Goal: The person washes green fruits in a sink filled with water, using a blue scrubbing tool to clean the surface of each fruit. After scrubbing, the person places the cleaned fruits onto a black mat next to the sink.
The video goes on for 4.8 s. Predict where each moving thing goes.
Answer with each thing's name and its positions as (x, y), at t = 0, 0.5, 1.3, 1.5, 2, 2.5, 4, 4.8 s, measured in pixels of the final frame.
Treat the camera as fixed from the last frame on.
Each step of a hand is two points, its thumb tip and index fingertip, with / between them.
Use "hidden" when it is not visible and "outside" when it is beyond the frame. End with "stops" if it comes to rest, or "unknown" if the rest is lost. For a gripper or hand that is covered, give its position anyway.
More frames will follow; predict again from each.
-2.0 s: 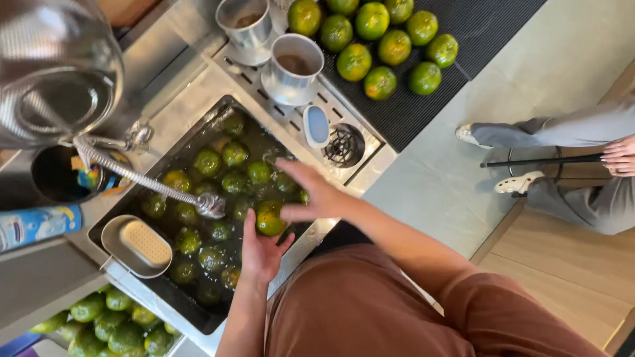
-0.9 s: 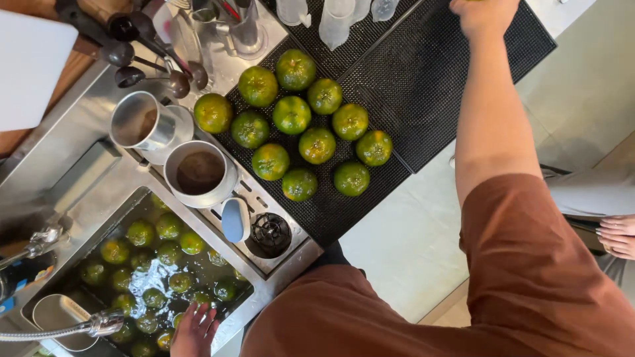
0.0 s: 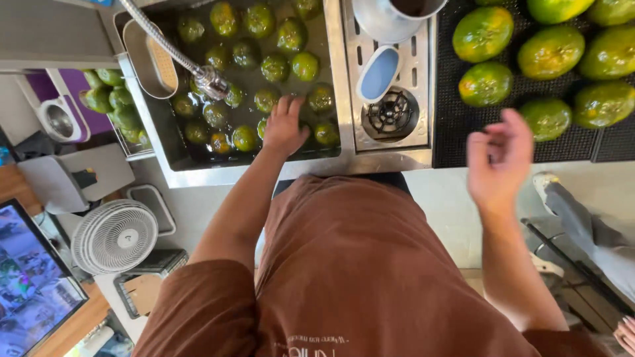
blue and white scrub brush: (379, 73) (383, 68) (278, 103) (294, 99) (293, 94) (287, 90) (303, 121) (275, 97)
green citrus fruit: (319, 98) (322, 89) (274, 105) (282, 107) (287, 107) (285, 114) (292, 97) (275, 107)
left hand: (306, 129)/(302, 101) (322, 102)/(304, 85) (265, 87)/(286, 87) (275, 87)/(290, 94) (280, 91)/(287, 99) (281, 87)/(296, 94) (294, 94)/(300, 83) (277, 84)/(282, 82)
right hand: (481, 132)/(509, 113) (375, 76)/(403, 67) (283, 82)/(291, 80) (296, 85)/(301, 82) (294, 83)/(300, 77) (287, 74)/(292, 73) (306, 105)/(313, 99) (280, 82)/(284, 76)

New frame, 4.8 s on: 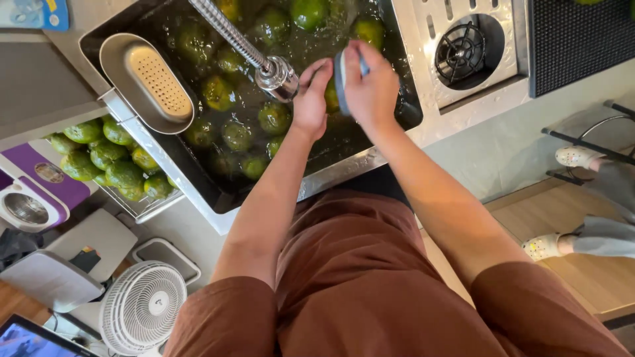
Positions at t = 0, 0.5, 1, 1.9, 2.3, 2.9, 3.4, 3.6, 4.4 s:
blue and white scrub brush: (346, 79) (362, 76) (346, 95) (359, 101) (333, 97) (370, 84) (351, 91) stops
green citrus fruit: (332, 95) (346, 102) (335, 73) (332, 82) (334, 73) (327, 82) (324, 86) (337, 108) (332, 98)
left hand: (328, 66)/(330, 61) (341, 76)/(345, 66) (325, 59)/(336, 55) (317, 67)/(329, 67) (321, 63)/(315, 62) (305, 67)/(326, 63) (316, 73)/(325, 61) (329, 80)/(337, 72) (312, 66)/(334, 72)
right hand: (347, 58)/(344, 51) (359, 53)/(355, 46) (347, 81)/(348, 64) (360, 84)/(364, 70) (327, 86)/(328, 73) (373, 63)/(372, 47) (358, 71)/(357, 56) (354, 67)/(351, 55) (343, 76)/(343, 66)

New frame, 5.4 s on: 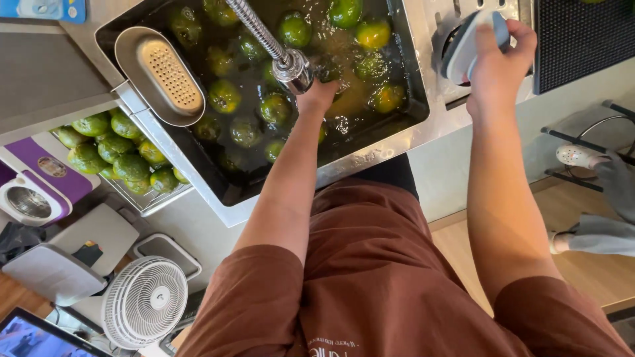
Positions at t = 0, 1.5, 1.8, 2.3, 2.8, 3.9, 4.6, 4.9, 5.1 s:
blue and white scrub brush: (476, 44) (448, 3) (448, 3) (448, 3) (448, 3) (449, 8) (356, 79) (362, 69) (359, 61)
green citrus fruit: (325, 72) (544, 57) (588, 30) (593, 16) (586, 30) stops
green citrus fruit: hidden (367, 76) (361, 67) (360, 61) (359, 54) (337, 90) (334, 101) (340, 91) (337, 92)
left hand: (340, 82)/(312, 67) (382, 94)/(352, 57) (376, 84)/(343, 65) (370, 65)/(346, 52) (382, 55)/(348, 45) (349, 80)/(329, 78) (327, 72)/(334, 74) (330, 66)/(338, 66) (329, 69)/(337, 67)
right hand: (487, 28)/(504, 27) (500, 67)/(569, 36) (547, 40)/(621, 21) (573, 19)/(632, 9) outside (437, 16)/outside (354, 61)/(353, 53) (358, 55)/(355, 45) (358, 56)/(357, 47)

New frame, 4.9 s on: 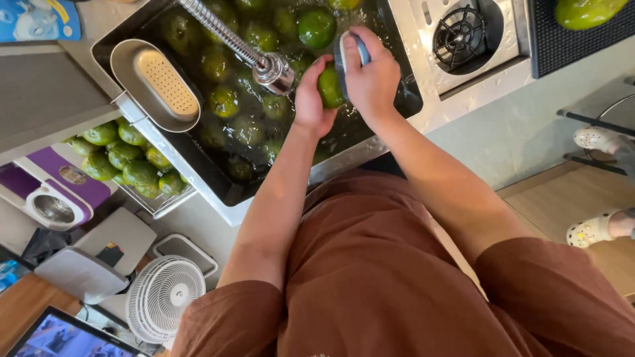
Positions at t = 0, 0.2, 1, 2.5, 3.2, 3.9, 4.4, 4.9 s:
blue and white scrub brush: (349, 61) (346, 53) (395, 94) (349, 91) (354, 96) (363, 73) (369, 48) (376, 101)
green citrus fruit: (331, 85) (328, 87) (321, 64) (325, 83) (332, 87) (338, 86) (344, 80) (344, 50)
left hand: (318, 60)/(327, 60) (318, 64)/(327, 61) (341, 70)/(313, 62) (318, 53)/(333, 54) (322, 61)/(340, 66) (319, 53)/(339, 52) (314, 41)/(346, 46) (319, 25)/(338, 20)
right hand: (344, 47)/(341, 38) (344, 49)/(342, 39) (388, 82)/(395, 66) (356, 63)/(353, 48) (357, 84)/(358, 66) (357, 56)/(359, 38) (358, 32)/(354, 17) (382, 78)/(380, 62)

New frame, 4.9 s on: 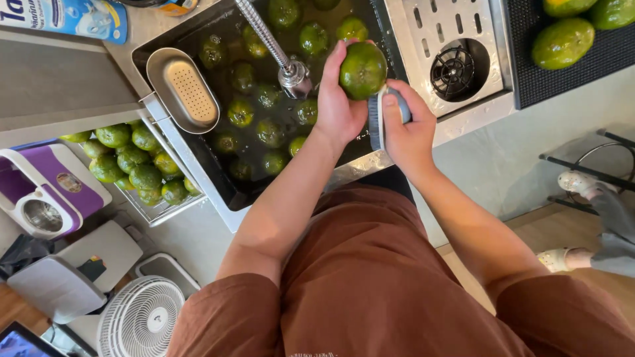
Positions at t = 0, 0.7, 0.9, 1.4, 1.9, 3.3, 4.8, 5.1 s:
blue and white scrub brush: (386, 115) (384, 92) (385, 93) (457, 36) (451, 35) stops
green citrus fruit: (362, 69) (362, 104) (365, 110) (344, 113) (330, 111) (359, 107) outside outside
left hand: (344, 47)/(359, 46) (354, 80)/(361, 79) (354, 83)/(365, 81) (352, 105)/(341, 95) (330, 101)/(320, 96) (343, 87)/(352, 81) (369, 114)/(357, 108) (355, 95)/(336, 70)
right hand: (394, 94)/(392, 83) (375, 83)/(379, 67) (383, 81)/(387, 64) (448, 32)/(479, 17) (361, 125)/(362, 102) (351, 131)/(370, 83) outside outside

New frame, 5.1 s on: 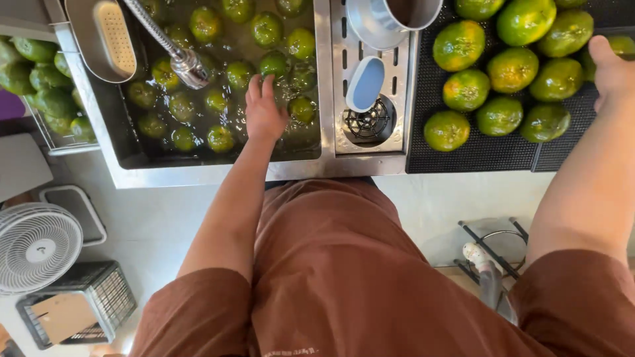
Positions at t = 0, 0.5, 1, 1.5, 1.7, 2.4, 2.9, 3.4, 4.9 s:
blue and white scrub brush: (365, 84) (363, 87) (314, 113) (247, 119) (246, 117) (293, 107) (296, 132) (267, 119) (267, 114)
dark green citrus fruit: (274, 65) (284, 94) (252, 114) (251, 112) (251, 111) (250, 107) (266, 108) (255, 104) (258, 101)
left hand: (283, 107)/(272, 77) (295, 101)/(274, 90) (241, 92)/(252, 99) (251, 88)/(256, 93) (250, 89)/(257, 91) (246, 86)/(258, 93) (265, 87)/(263, 96) (251, 78)/(265, 86) (261, 81)/(271, 81)
right hand: (598, 33)/(601, 38) (350, 105)/(369, 82) (309, 107)/(314, 88) (242, 101)/(243, 92) (246, 102)/(247, 90) (291, 93)/(293, 80) (291, 118)/(303, 111) (266, 90)/(269, 84) (272, 95)/(278, 83)

